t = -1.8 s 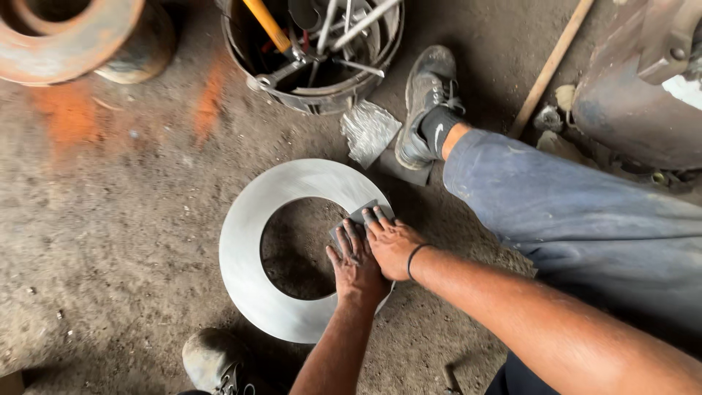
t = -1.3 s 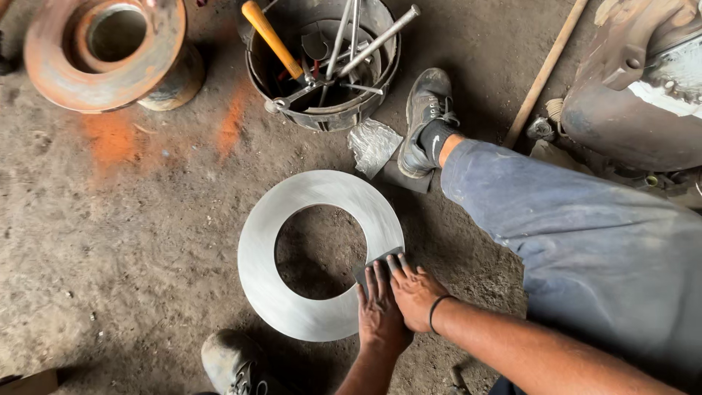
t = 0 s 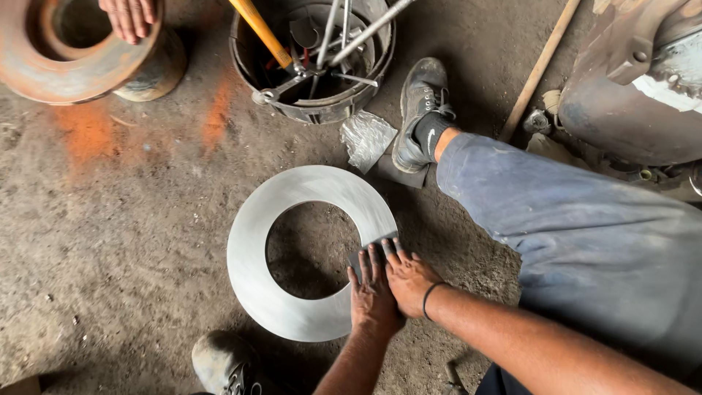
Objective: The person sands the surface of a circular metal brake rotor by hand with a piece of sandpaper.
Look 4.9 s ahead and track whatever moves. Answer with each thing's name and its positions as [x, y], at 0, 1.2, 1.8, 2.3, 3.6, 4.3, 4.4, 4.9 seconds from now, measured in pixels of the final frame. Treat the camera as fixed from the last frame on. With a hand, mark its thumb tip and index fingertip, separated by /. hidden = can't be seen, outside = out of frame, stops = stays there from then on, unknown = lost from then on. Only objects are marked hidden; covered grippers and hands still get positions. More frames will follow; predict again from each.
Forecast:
dark gray sandpaper piece: [375, 250] [372, 251] [336, 180] [375, 267] [378, 270] [365, 214] [360, 208] [374, 274]
left hand: [404, 306]/[386, 251] [401, 310]/[383, 255] [369, 223]/[348, 178] [396, 325]/[383, 268] [402, 328]/[388, 273] [386, 269]/[371, 221] [384, 257]/[369, 210] [398, 338]/[387, 279]
right hand: [405, 293]/[387, 251] [400, 299]/[382, 252] [364, 214]/[356, 186] [400, 322]/[390, 268] [407, 321]/[393, 273] [392, 266]/[378, 222] [386, 254]/[374, 214] [399, 328]/[385, 276]

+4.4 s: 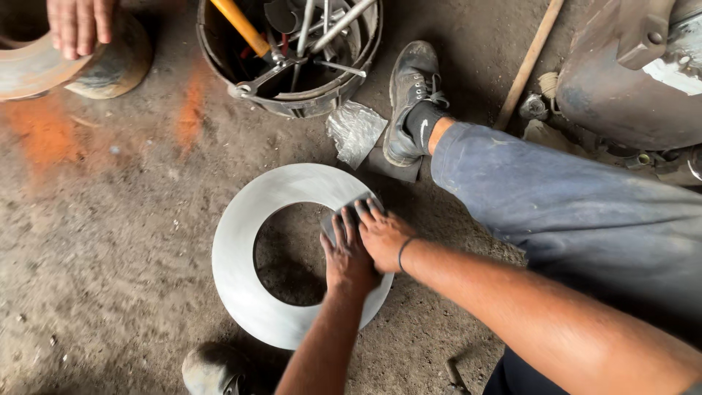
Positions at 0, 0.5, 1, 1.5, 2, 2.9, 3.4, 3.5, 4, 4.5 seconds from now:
dark gray sandpaper piece: [351, 214] [369, 284] [367, 249] [355, 211] [376, 280] [366, 210] [375, 280] [373, 276] [350, 194] [366, 253]
left hand: [379, 265]/[360, 215] [396, 349]/[382, 288] [385, 320]/[379, 254] [381, 268]/[364, 215] [390, 349]/[389, 282] [391, 265]/[374, 210] [397, 352]/[388, 289] [393, 346]/[384, 281] [375, 248]/[359, 196] [391, 316]/[376, 256]
right hand: [380, 261]/[365, 219] [397, 338]/[380, 285] [391, 307]/[381, 252] [381, 254]/[373, 224] [397, 341]/[392, 282] [388, 247]/[383, 220] [402, 335]/[390, 283] [400, 330]/[389, 278] [376, 238]/[366, 203] [391, 306]/[382, 257]

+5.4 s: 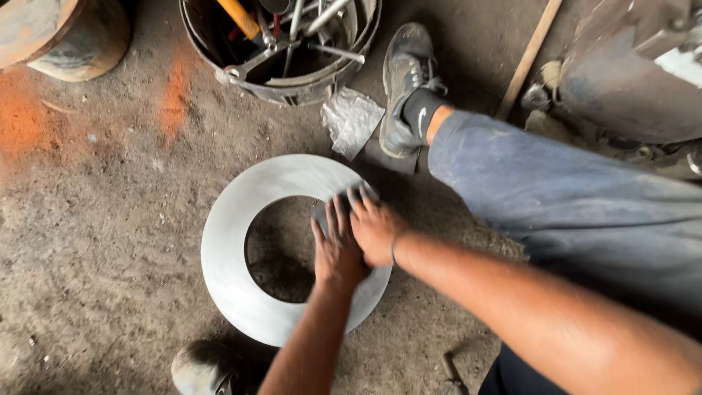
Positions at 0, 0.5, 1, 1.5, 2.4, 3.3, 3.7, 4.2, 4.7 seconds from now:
dark gray sandpaper piece: [344, 204] [357, 249] [355, 247] [341, 212] [360, 258] [367, 282] [352, 234] [338, 197] [357, 243]
left hand: [369, 258]/[351, 208] [380, 310]/[365, 250] [387, 316]/[369, 254] [377, 268]/[356, 213] [392, 327]/[373, 264] [400, 346]/[384, 283] [383, 299]/[366, 241] [368, 250]/[347, 199] [386, 304]/[365, 244]
right hand: [371, 249]/[357, 209] [379, 296]/[369, 247] [386, 306]/[367, 249] [377, 264]/[352, 211] [392, 316]/[372, 258] [396, 346]/[377, 282] [387, 287]/[364, 235] [367, 239]/[350, 195] [389, 296]/[370, 240]

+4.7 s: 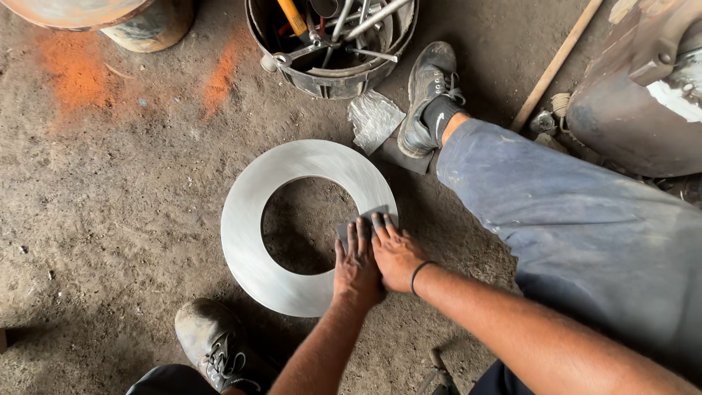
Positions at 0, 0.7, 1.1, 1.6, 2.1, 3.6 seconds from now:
dark gray sandpaper piece: [364, 224] [347, 164] [358, 220] [359, 216] [356, 209] [352, 278]
left hand: [383, 283]/[371, 226] [371, 214]/[355, 164] [377, 277]/[366, 227] [381, 275]/[369, 221] [378, 267]/[365, 215] [346, 268]/[349, 284]
right hand: [387, 276]/[376, 223] [370, 202]/[359, 169] [385, 263]/[369, 221] [387, 266]/[371, 216] [380, 262]/[368, 210] [374, 286]/[370, 287]

